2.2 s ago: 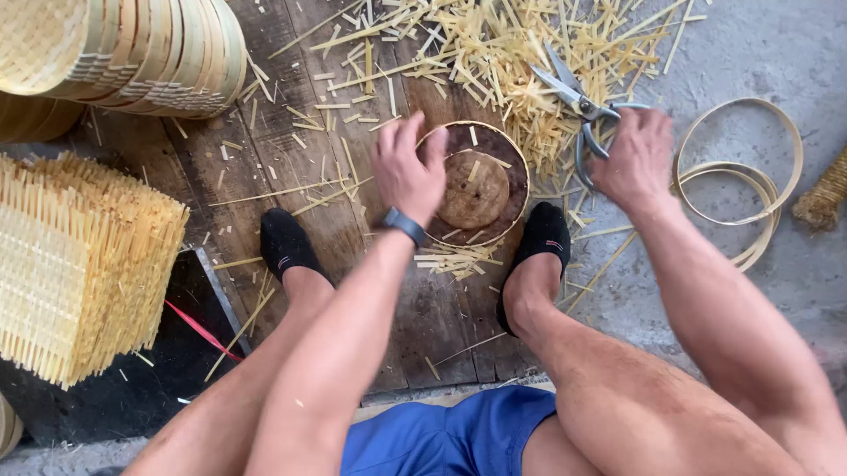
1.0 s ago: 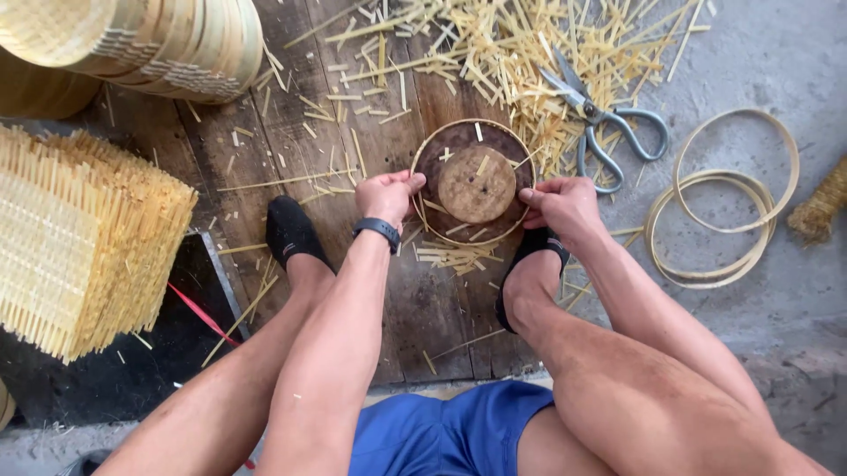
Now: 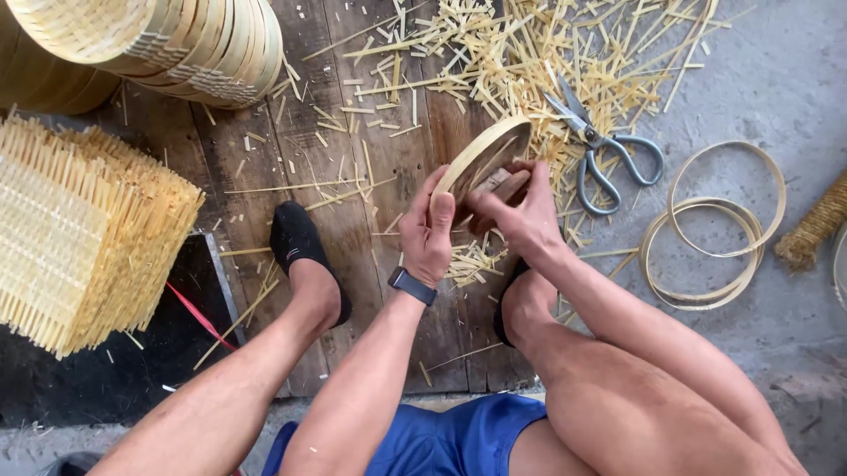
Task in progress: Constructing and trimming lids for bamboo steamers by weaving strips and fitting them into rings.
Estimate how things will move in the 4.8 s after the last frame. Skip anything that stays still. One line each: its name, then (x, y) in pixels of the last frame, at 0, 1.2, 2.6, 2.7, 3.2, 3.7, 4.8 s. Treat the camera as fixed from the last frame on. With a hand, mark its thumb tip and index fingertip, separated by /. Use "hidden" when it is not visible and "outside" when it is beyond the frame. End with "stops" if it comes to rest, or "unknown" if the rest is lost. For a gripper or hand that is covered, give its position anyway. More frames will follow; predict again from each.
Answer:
round wooden mold: (495, 182) (508, 188) (452, 167) (453, 168) (446, 159) (446, 159) hidden
round woven bamboo lid: (476, 165) outside (110, 14) stops
woven bamboo mat: (45, 249) (45, 249) (45, 249) (45, 249) (15, 210) hidden (455, 164)
left hand: (448, 196)/(441, 163) (273, 87)/(292, 76) (258, 180)/(226, 145) (175, 199)/(69, 160) (124, 269)/(80, 230) (190, 235)/(172, 197) (406, 181)/(399, 170)
right hand: (474, 202)/(515, 167) (526, 190)/(534, 172) (504, 192)/(498, 194) (513, 193)/(506, 197) (515, 197)/(507, 203) (522, 195)/(512, 201) (521, 166)/(541, 156)

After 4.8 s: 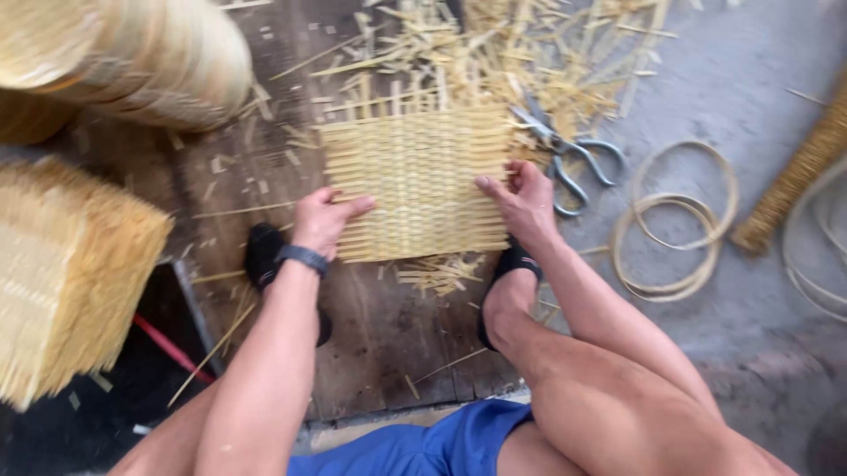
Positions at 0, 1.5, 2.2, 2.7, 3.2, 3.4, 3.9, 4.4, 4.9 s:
woven bamboo mat: (418, 182) (395, 226) stops
thin bamboo ring: (684, 196) (462, 194) (403, 180) (474, 274) (461, 195) (420, 143) (418, 153) (425, 179) (424, 187)
left hand: (371, 202)/(363, 191) (350, 150)/(346, 193) (303, 148)/(327, 179) (336, 153)/(400, 225) (301, 147)/(398, 182) (265, 147)/(310, 162) (317, 129)/(340, 147) (360, 190)/(357, 188) (363, 206)/(353, 185)
right hand: (481, 180)/(499, 169) (482, 118)/(535, 163) (416, 216)/(433, 199) (380, 248)/(359, 238) (429, 152)/(452, 112) (516, 128)/(486, 148) (475, 168)/(478, 153) (479, 177)/(488, 166) (478, 172)/(485, 170)

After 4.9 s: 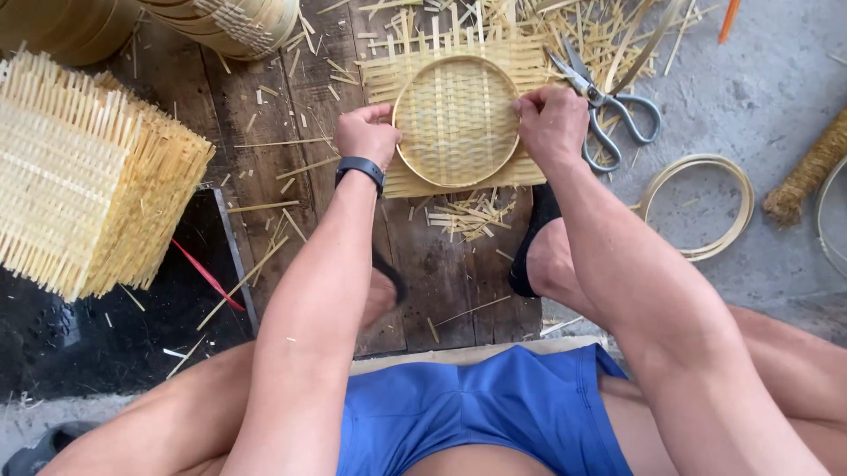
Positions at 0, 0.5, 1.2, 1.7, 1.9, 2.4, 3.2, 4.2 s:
woven bamboo mat: (455, 119) (455, 119) (455, 119) (476, 83) (482, 81) (477, 53) (510, 26) (511, 12)
thin bamboo ring: (457, 122) (458, 125) (465, 114) (467, 124) (470, 121) (470, 118) (467, 74) (469, 98)
left hand: (395, 131)/(387, 109) (401, 136)/(392, 124) (461, 55)/(451, 33) (463, 52)/(458, 56) (462, 52)/(459, 53) (458, 45)/(462, 50) (483, 59)/(457, 15) (496, 121)/(470, 51)
right hand: (518, 101)/(525, 101) (517, 106)/(525, 104) (466, 157)/(468, 183) (469, 179)/(470, 195) (471, 178)/(474, 181) (477, 45)/(476, 44) (711, 78)/(725, 57) (623, 150)/(647, 126)

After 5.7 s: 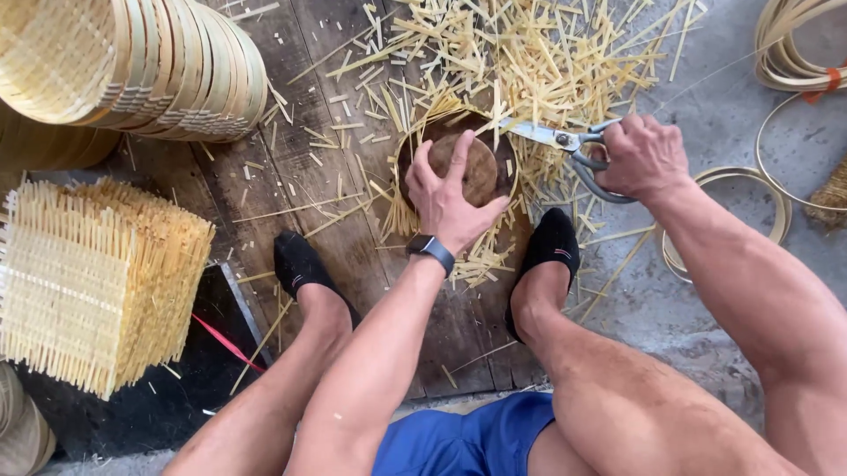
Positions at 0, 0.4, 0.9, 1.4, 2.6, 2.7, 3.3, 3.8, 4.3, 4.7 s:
metal scissors: (572, 143) (572, 133) (566, 133) (559, 128) (563, 128) (558, 130) (543, 129) (609, 210) (623, 83) (616, 79)
round wooden mold: (457, 169) (462, 163) (462, 162) (463, 164) (461, 162) (462, 164) (467, 171) (456, 168) (457, 181) (487, 186)
woven bamboo mat: (437, 126) (422, 137) (406, 143) (448, 113) hidden hidden hidden hidden hidden hidden
thin bamboo ring: (457, 169) (462, 165) (462, 165) (463, 164) (461, 163) (462, 166) (467, 172) (456, 169) (457, 181) (488, 183)
left hand: (491, 204)/(471, 131) (499, 198)/(462, 125) (504, 186)/(455, 122) (484, 210)/(488, 134) (498, 200)/(458, 122) (497, 194)/(454, 123) (495, 202)/(474, 125) (497, 178)/(422, 134) (429, 123)/(418, 120) (500, 123)/(490, 120)
right hand: (597, 154)/(617, 143) (602, 145)/(621, 138) (592, 148)/(615, 133) (564, 148)/(604, 110) (599, 139)/(621, 131) (579, 156)/(609, 116) (562, 153)/(592, 122) (617, 239)/(622, 226) (607, 138)/(635, 126) (536, 158)/(538, 162)

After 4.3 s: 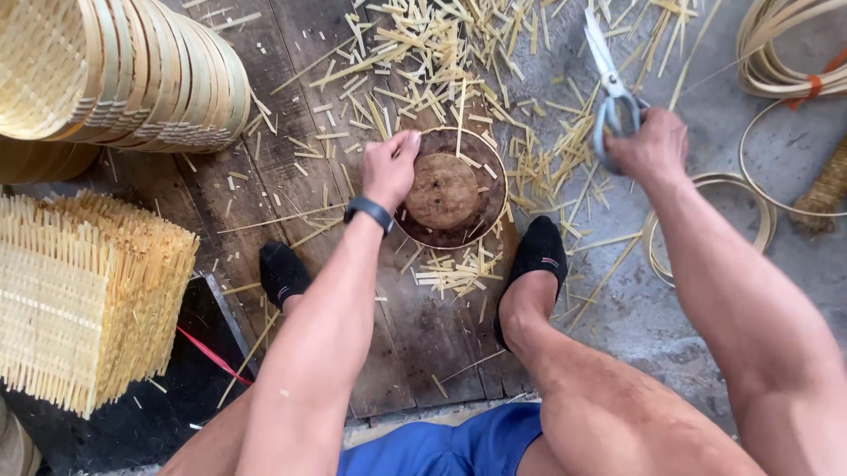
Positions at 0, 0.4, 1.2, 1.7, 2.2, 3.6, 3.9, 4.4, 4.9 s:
round wooden mold: (447, 188) (479, 190) (475, 183) (462, 171) (466, 187) (588, 163) (587, 166) (587, 177) (424, 198)
woven bamboo mat: hidden hidden hidden hidden (450, 167) (384, 104) (1, 70) (28, 66) (51, 88)
thin bamboo ring: (447, 188) (478, 190) (477, 181) (463, 168) (456, 170) (384, 104) (1, 70) (28, 66) (51, 88)
left hand: (417, 130)/(407, 127) (489, 129)/(479, 125) (428, 184)/(417, 183) (447, 218)/(453, 221) (425, 194)/(427, 160) (352, 201)/(375, 177) (19, 116)/(24, 78) (77, 112)/(29, 80) (379, 181)/(379, 170)
right hand: (599, 141)/(627, 129) (526, 163)/(529, 167) (530, 185)/(532, 191) (500, 211)/(500, 220) (455, 215)/(503, 147) (579, 163)/(632, 113) (581, 166)/(634, 120) (589, 169)/(650, 114) (476, 177)/(475, 182)

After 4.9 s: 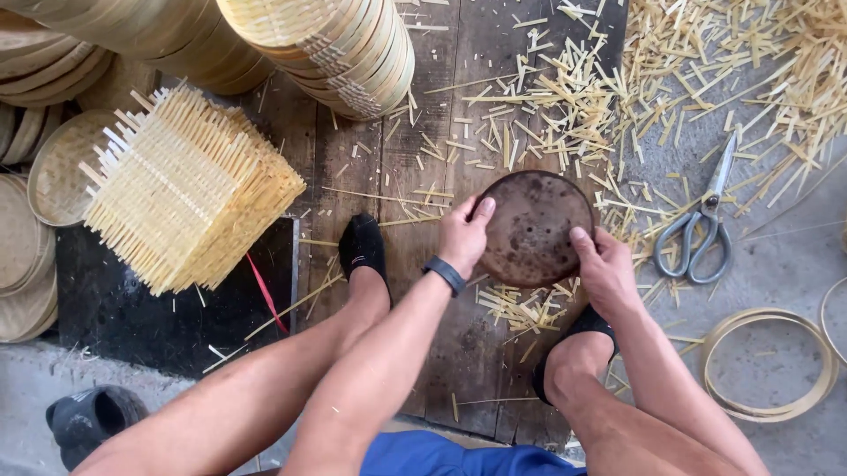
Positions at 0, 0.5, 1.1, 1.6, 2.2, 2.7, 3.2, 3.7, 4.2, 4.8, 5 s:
woven bamboo mat: (165, 188) (164, 160) (210, 159) (124, 109) (531, 216) (530, 209) (544, 227) stops
thin bamboo ring: hidden hidden hidden hidden (773, 351) (773, 351) (773, 351) (797, 316) (617, 223) (558, 181) (523, 257)
left hand: (491, 201)/(488, 192) (235, 219)/(161, 159) (272, 219)/(238, 180) (173, 197)/(126, 167) (465, 216)/(446, 198) (457, 214)/(444, 192) (404, 185)/(367, 161) (416, 173)/(383, 147) (537, 161)/(557, 169) (459, 121)/(482, 134) (503, 167)/(546, 196)
right hand: (575, 231)/(567, 236) (577, 250)/(566, 261) (580, 252)/(570, 260) (631, 232)/(605, 229) (578, 236)/(584, 223) (784, 284)/(808, 277) (818, 374)/(833, 381) (779, 364)/(764, 369) (798, 227)/(723, 218) (593, 289)/(578, 273) (554, 271)/(528, 241)

